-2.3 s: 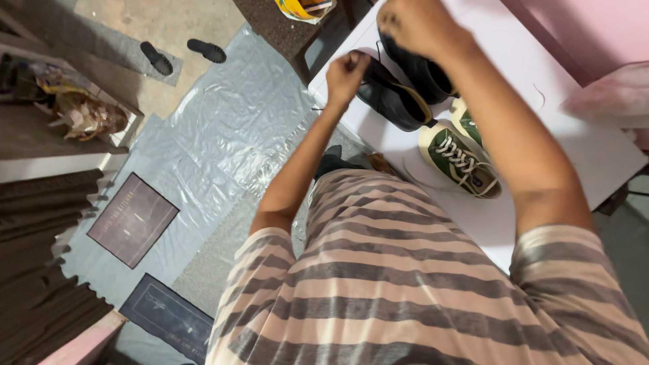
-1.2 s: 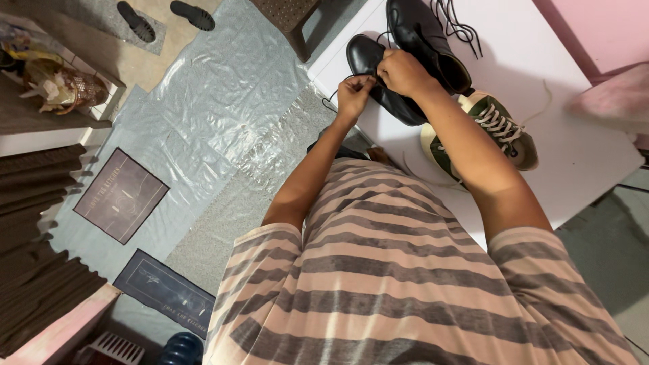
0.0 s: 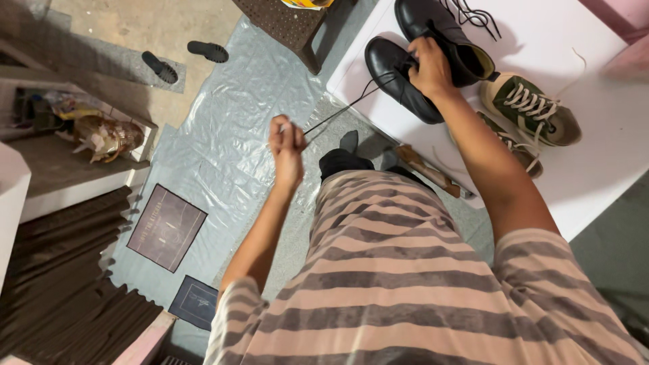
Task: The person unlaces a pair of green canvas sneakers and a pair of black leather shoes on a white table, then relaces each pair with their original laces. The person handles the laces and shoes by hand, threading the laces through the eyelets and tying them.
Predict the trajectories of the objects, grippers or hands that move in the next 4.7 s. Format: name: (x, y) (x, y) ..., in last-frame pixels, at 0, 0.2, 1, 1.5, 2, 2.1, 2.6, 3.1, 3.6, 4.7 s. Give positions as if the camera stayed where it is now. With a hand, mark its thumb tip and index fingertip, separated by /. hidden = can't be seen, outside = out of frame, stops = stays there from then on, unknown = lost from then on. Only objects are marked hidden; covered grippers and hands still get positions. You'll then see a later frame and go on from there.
black shoelace: (353, 103) (337, 111) (342, 117) (346, 106) (383, 72) (356, 89) (354, 95) (353, 94) (352, 91) hidden
left hand: (288, 123)/(290, 127) (252, 141)/(255, 144) (271, 148)/(272, 151) (245, 157)/(261, 158) (390, 74)/(396, 63) (397, 74)/(397, 64) (393, 72)/(392, 72) (395, 71)/(393, 72) (396, 68)/(394, 68) (537, 282)/(503, 288)
right hand: (413, 68)/(412, 50) (411, 65)/(412, 46) (406, 67)/(402, 58) stops

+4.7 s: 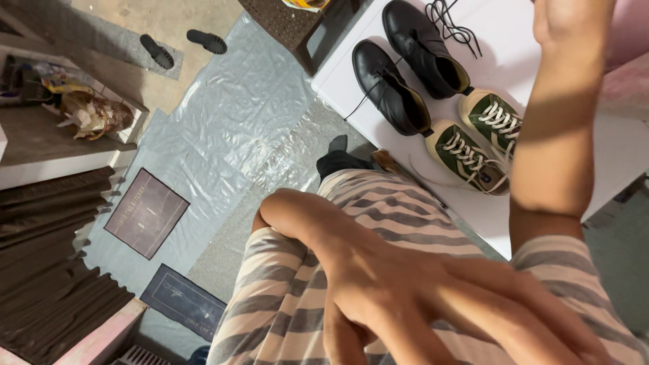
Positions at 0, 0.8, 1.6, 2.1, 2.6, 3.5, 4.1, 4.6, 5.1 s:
black shoelace: hidden (386, 65) (382, 71) (402, 57) (386, 63) (375, 80) (356, 89) (359, 99) (373, 68)
left hand: (476, 272)/(444, 275) (376, 53)/(366, 61) (358, 93)/(362, 81) (357, 78)/(348, 82) (376, 83)/(374, 79) (380, 82)/(383, 79) (319, 96)/(322, 100) (325, 151)/(327, 144) (366, 77)/(363, 76)

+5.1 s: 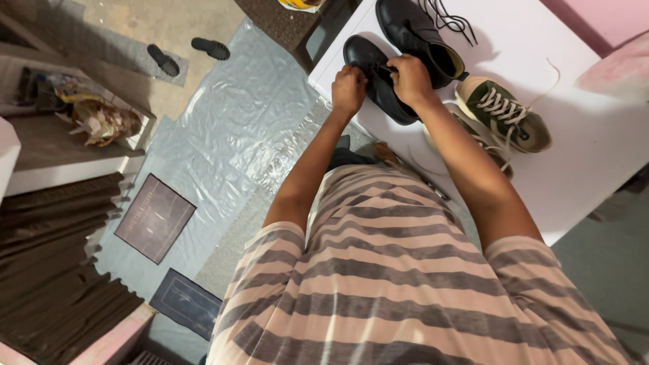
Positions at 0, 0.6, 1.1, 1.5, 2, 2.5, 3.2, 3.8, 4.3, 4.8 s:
black leather shoe: (380, 80) (388, 83) (391, 87) stops
black shoelace: (371, 71) (371, 77) (382, 68) (371, 78) (345, 93) (346, 91) (343, 83) (346, 86) (354, 92) (350, 94)
left hand: (365, 80)/(362, 79) (337, 71)/(339, 80) (373, 53)/(373, 22) (376, 74)/(376, 74) (376, 85)/(376, 81) (381, 78)/(379, 78) (389, 77)/(387, 78) (390, 78)/(387, 76) (396, 80)/(395, 79) (389, 78)/(388, 76)
right hand: (395, 73)/(389, 64) (399, 74)/(398, 65) (400, 72)/(398, 63) (404, 73)/(395, 65) (405, 75)/(396, 68) (408, 76)/(399, 69) (410, 77)/(398, 67) (408, 75)/(397, 66) (403, 74)/(398, 67) (398, 70)/(394, 69)

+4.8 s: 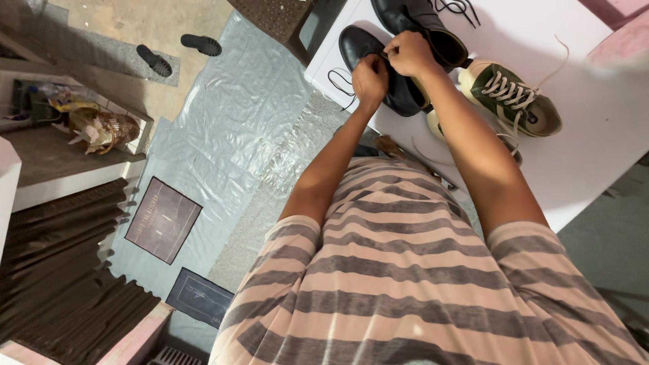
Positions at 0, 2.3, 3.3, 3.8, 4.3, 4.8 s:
black leather shoe: (383, 72) (377, 62) (382, 58) (376, 53) (371, 54) (379, 63)
black shoelace: (343, 81) (379, 47) (375, 65) (351, 69) (333, 104) (332, 94)
left hand: (380, 60)/(380, 58) (379, 55)/(366, 70) (377, 62)/(379, 58) (334, 86)/(329, 78) (299, 150)/(305, 147) (274, 154)/(276, 151)
right hand: (390, 51)/(386, 50) outside (386, 56)/(382, 54) (381, 73)/(380, 34) (381, 63)/(390, 36) (401, 63)/(389, 45)

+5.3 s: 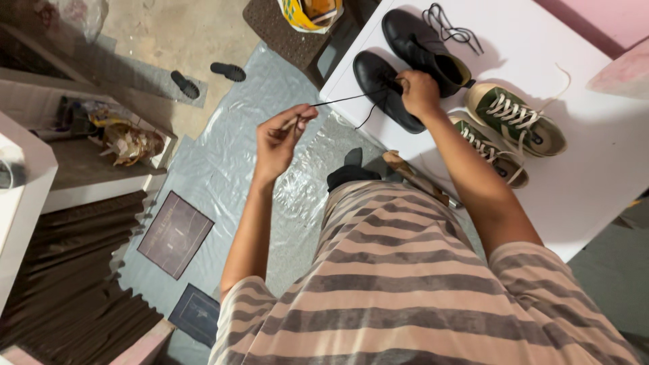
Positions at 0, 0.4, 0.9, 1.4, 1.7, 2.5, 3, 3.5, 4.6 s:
black leather shoe: (388, 92) (407, 100) (418, 107) (420, 108) (421, 108) (409, 99) (408, 80) (389, 84) (389, 84)
black shoelace: (360, 97) (379, 104) (390, 98) (396, 102) (397, 102) (375, 108) (382, 99) hidden hidden
left hand: (302, 122)/(307, 105) (371, 84)/(375, 91) (394, 89)/(396, 92) (398, 104)/(396, 106) (399, 103)/(397, 107) (604, 263)/(648, 223) outside unknown
right hand: (402, 81)/(397, 78) (405, 88)/(399, 85) (407, 93)/(404, 90) (408, 97)/(404, 94) (407, 98)/(405, 95) (398, 91)/(398, 96) (398, 77)/(398, 79) (520, 28)/(513, 33) (437, 65)/(435, 70)

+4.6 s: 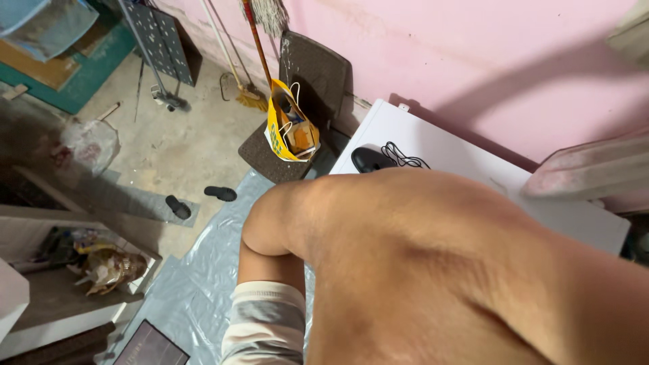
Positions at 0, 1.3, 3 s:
left hand: (582, 340)/(627, 339) (453, 299)/(455, 292) (336, 164)/(335, 165)
right hand: (394, 171)/(393, 175) (363, 145)/(361, 149) unknown

